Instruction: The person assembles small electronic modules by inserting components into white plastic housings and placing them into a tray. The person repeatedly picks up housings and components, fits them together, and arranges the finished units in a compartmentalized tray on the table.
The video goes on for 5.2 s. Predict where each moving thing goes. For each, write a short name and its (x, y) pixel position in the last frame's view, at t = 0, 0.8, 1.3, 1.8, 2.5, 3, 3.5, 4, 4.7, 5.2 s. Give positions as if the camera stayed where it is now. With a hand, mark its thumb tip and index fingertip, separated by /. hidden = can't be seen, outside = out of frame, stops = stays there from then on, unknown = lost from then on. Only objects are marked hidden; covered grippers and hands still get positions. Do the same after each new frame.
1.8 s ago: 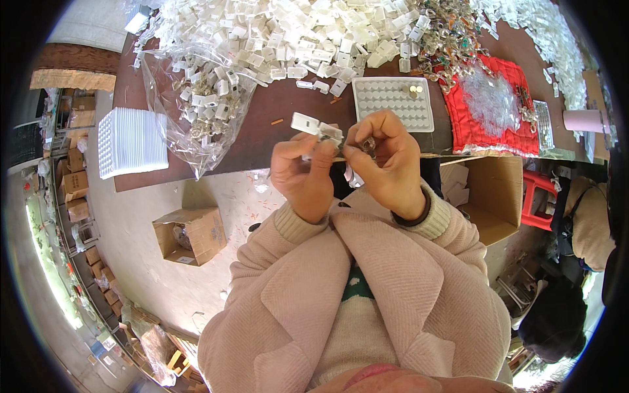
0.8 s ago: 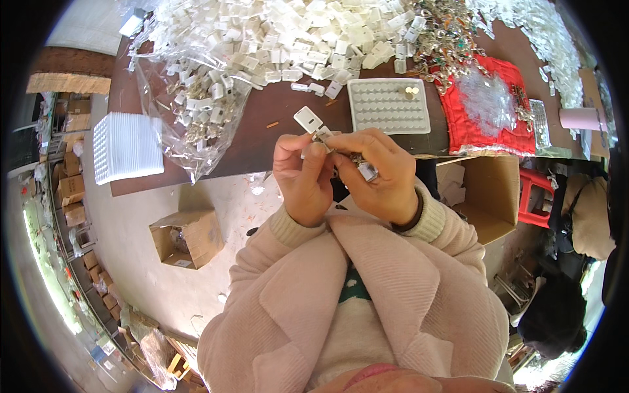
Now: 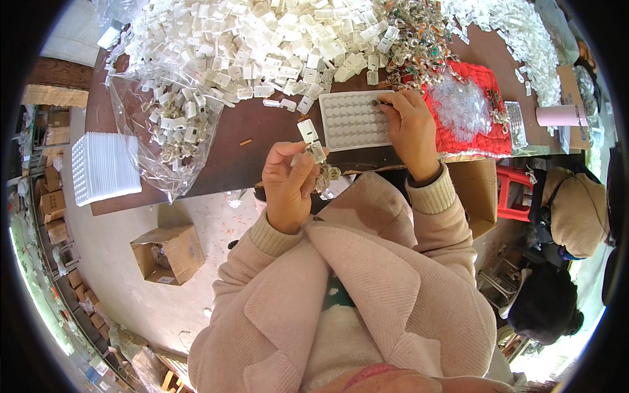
white hinged plastic housing: (312, 140) (315, 139) (321, 142) (315, 138) (319, 145) (314, 145) (321, 159) (313, 159) (330, 165) (334, 166)
wired LED module: (326, 175) (327, 179) (329, 185) (327, 175) (326, 185) (322, 189) (323, 196) (315, 196) (335, 196) (335, 196)
silver button battery: (378, 104) (317, 150) hidden hidden hidden hidden hidden hidden hidden hidden
silver button battery: (386, 104) (386, 104) (386, 104) (382, 102) (321, 156) hidden hidden hidden hidden hidden
left hand: (303, 157)/(300, 146) (308, 158)/(304, 147) (312, 157)/(312, 147) (307, 151)/(305, 142) (311, 161)/(308, 151) (306, 159)/(307, 149) (303, 164)/(306, 152) (296, 161)/(304, 147) (321, 163)/(324, 156) (323, 162)/(328, 155)
right hand: (385, 107)/(384, 99) (338, 157)/(330, 144) (340, 158)/(330, 144) (389, 108)/(387, 96) (335, 156)/(331, 147) (330, 174)/(321, 157) (326, 157)/(326, 143) (323, 170)/(316, 162) (412, 144)/(415, 130) (438, 139)/(440, 134)

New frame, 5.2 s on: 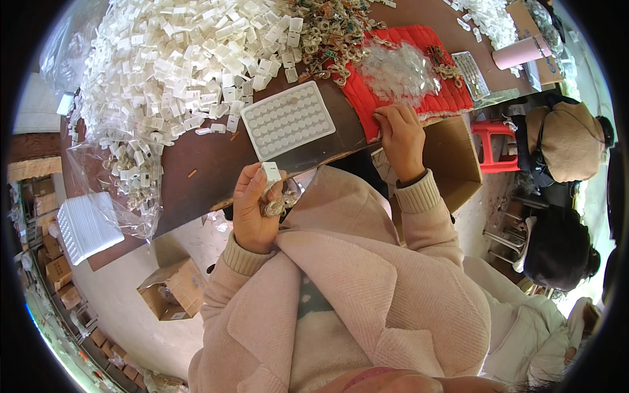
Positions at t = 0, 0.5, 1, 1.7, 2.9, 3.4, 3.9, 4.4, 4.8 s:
wired LED module: (279, 202) (278, 203) (276, 207) (263, 213) hidden hidden hidden hidden hidden
white hinged plastic housing: hidden hidden hidden hidden hidden (258, 168) (247, 166) (250, 167) (239, 166)
wired LED module: hidden hidden hidden hidden hidden hidden hidden (350, 29) (283, 138)
left hand: (258, 174)/(263, 165) (255, 175)/(260, 167) (263, 176)/(269, 164) (259, 180)/(258, 170) (211, 137)/(209, 131) (261, 184)/(254, 165) (256, 176)/(248, 157) (258, 179)/(250, 163) (253, 174)/(236, 162)
right hand: (382, 114)/(382, 108) (394, 94)/(390, 87) (296, 167)/(282, 155) (284, 183)/(268, 169) (277, 182)/(269, 169) (271, 166)/(265, 148) (313, 73)/(309, 65) (353, 34)/(347, 25) (290, 128)/(280, 120)

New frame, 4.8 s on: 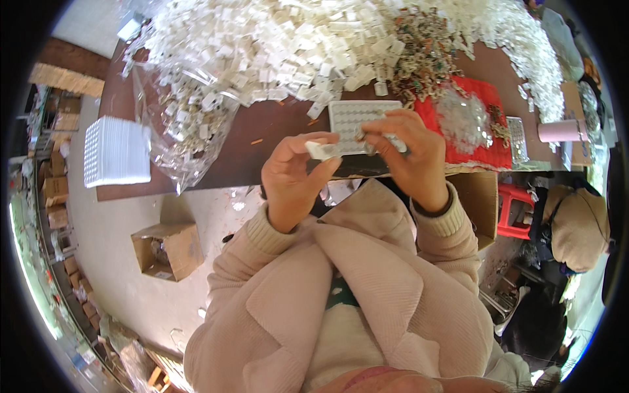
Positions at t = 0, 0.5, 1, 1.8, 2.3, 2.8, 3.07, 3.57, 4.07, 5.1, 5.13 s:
white hinged plastic housing: (321, 150) (298, 144) (307, 147) (298, 138) (294, 138) (293, 140) (301, 138) (321, 139) (328, 143) (302, 145) (302, 145)
wired LED module: (370, 140) (330, 151) (324, 155) (315, 155) (321, 167) (322, 171) (326, 173) (332, 174) (333, 183) (311, 182) (312, 183)
white compartment tray: (366, 124) (366, 124) (366, 124) (366, 124) (366, 124) (366, 124) (366, 124) (366, 124) (366, 124) (395, 111) (416, 112)
silver button battery: (379, 112) (379, 112) (379, 112) (379, 112) (379, 112) (379, 112) (379, 112) (378, 114) (328, 154) hidden hidden
left hand: (331, 162)/(321, 146) (313, 154)/(304, 144) (314, 167)/(301, 146) (306, 159)/(294, 148) (299, 157)/(289, 148) (290, 159)/(282, 151) (300, 156)/(296, 148) (311, 152)/(312, 142) (319, 159)/(322, 147) (287, 155)/(295, 146) (288, 155)/(295, 146)
right hand: (378, 135)/(374, 124) (340, 156)/(337, 141) (338, 161)/(335, 149) (322, 163)/(320, 148) (319, 164)/(320, 141) (315, 167)/(314, 145) (324, 174)/(321, 155) (382, 116)/(384, 110) (342, 163)/(338, 151) (410, 150)/(420, 147) (427, 157)/(437, 155)

